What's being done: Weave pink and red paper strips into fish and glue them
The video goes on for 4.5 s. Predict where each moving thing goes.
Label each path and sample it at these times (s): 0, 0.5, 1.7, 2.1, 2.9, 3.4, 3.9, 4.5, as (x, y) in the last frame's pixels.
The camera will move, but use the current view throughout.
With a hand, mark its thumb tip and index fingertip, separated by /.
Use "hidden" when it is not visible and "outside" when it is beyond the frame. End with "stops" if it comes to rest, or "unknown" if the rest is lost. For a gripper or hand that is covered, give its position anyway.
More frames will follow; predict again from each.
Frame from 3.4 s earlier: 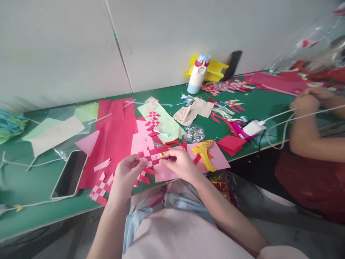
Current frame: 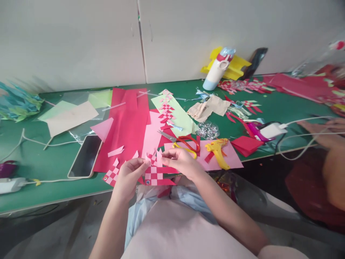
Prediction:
pink and red woven paper fish: (154, 171) (155, 169) (156, 172) (155, 176) (153, 174) (154, 166) (150, 163) (152, 188)
left hand: (150, 161)/(150, 165) (159, 170)/(157, 169) (160, 172)/(157, 175) (156, 168)/(153, 171) (152, 165)/(149, 165) (134, 158)/(148, 171) (145, 169)/(144, 173) (151, 189)/(150, 191)
right hand: (159, 159)/(159, 158) (156, 163)/(156, 163) (157, 160)/(156, 160) (161, 166)/(164, 169) (160, 170)/(163, 168) (172, 171)/(163, 173) (181, 164)/(169, 162) (158, 197)/(155, 184)

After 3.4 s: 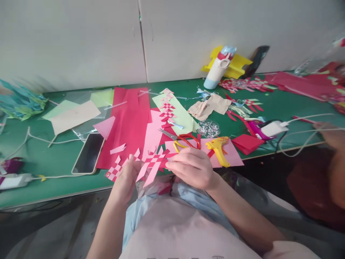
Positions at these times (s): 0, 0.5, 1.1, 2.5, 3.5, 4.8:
pink and red woven paper fish: (155, 162) (151, 161) (152, 188) (165, 180) (179, 169) (159, 152)
pink and red woven paper fish: (114, 171) (114, 171) (114, 171) (114, 171) (102, 168) (104, 160)
pink and red woven paper fish: (134, 161) (134, 161) (134, 161) (135, 168) (128, 165) (125, 158)
left hand: (136, 154)/(149, 167) (146, 165)/(146, 169) (152, 184)/(151, 186) (137, 183)/(141, 172) (127, 159)/(117, 162) (143, 170)/(146, 167)
right hand: (172, 166)/(164, 168) (182, 160)/(170, 158) (159, 192)/(156, 179) (172, 176)/(170, 176) (183, 166)/(180, 161) (165, 151)/(165, 153)

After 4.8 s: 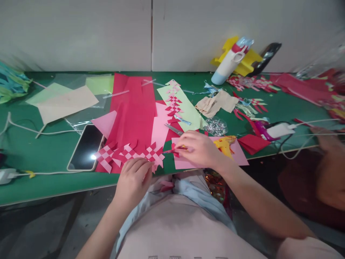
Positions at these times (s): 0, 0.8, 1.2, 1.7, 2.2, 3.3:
pink and red woven paper fish: (174, 151) (169, 156) stops
left hand: (150, 169)/(153, 165) (154, 169)/(157, 162) (156, 168)/(158, 159) (158, 168)/(161, 158) (159, 168)/(161, 158) (162, 160)/(167, 155)
right hand: (176, 148)/(176, 151) (171, 163)/(167, 162) (173, 166)/(167, 163) (175, 168)/(166, 162) (168, 169)/(162, 156) (191, 152)/(191, 157)

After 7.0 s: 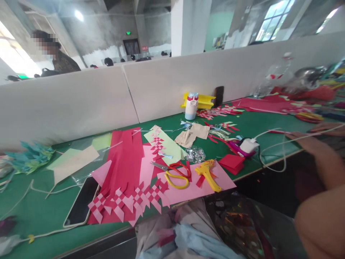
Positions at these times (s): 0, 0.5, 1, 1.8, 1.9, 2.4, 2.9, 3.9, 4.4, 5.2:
short red paper strip: hidden (161, 154) (156, 149) (152, 167) (152, 170) (158, 199) (161, 227) (171, 230) (160, 239) (160, 179)

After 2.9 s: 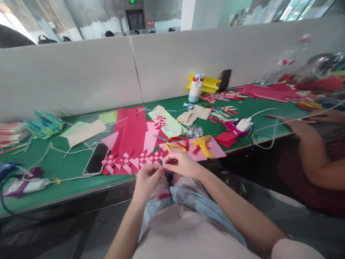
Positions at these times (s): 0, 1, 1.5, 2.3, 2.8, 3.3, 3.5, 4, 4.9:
short red paper strip: (163, 169) (170, 175) (162, 179) (162, 145) hidden hidden hidden hidden hidden
left hand: (166, 168)/(165, 170) (159, 176)/(159, 178) (161, 179)/(156, 167) (145, 176)/(149, 172) (155, 170)/(158, 167) (165, 170)/(169, 168) (165, 171)/(169, 169) (158, 170)/(162, 167) (156, 154)/(154, 151)
right hand: (164, 167)/(165, 167) (170, 175)/(170, 174) (163, 178)/(163, 177) (161, 149)/(161, 150) (197, 144)/(200, 143) (203, 150)/(208, 149) (203, 147)/(206, 143) (203, 140)/(199, 145) (203, 138)/(197, 148)

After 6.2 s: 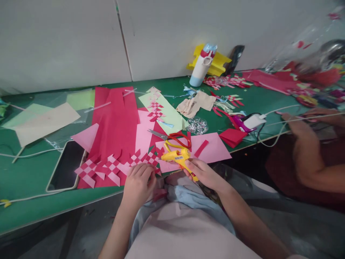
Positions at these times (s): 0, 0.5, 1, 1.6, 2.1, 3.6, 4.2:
yellow hot glue gun: (180, 158) (178, 157) (177, 157) (177, 156) (178, 156) (205, 142) (204, 143)
left hand: (153, 173)/(155, 172) (153, 173)/(155, 173) (152, 174)/(155, 173) (152, 174)/(155, 173) (152, 174)/(155, 173) (157, 168)/(157, 169) (161, 176)/(165, 172)
right hand: (184, 160)/(185, 171) (182, 160)/(184, 170) (182, 161)/(185, 171) (182, 159)/(184, 170) (183, 159)/(184, 170) (202, 149)/(208, 149) (182, 161)/(185, 173)

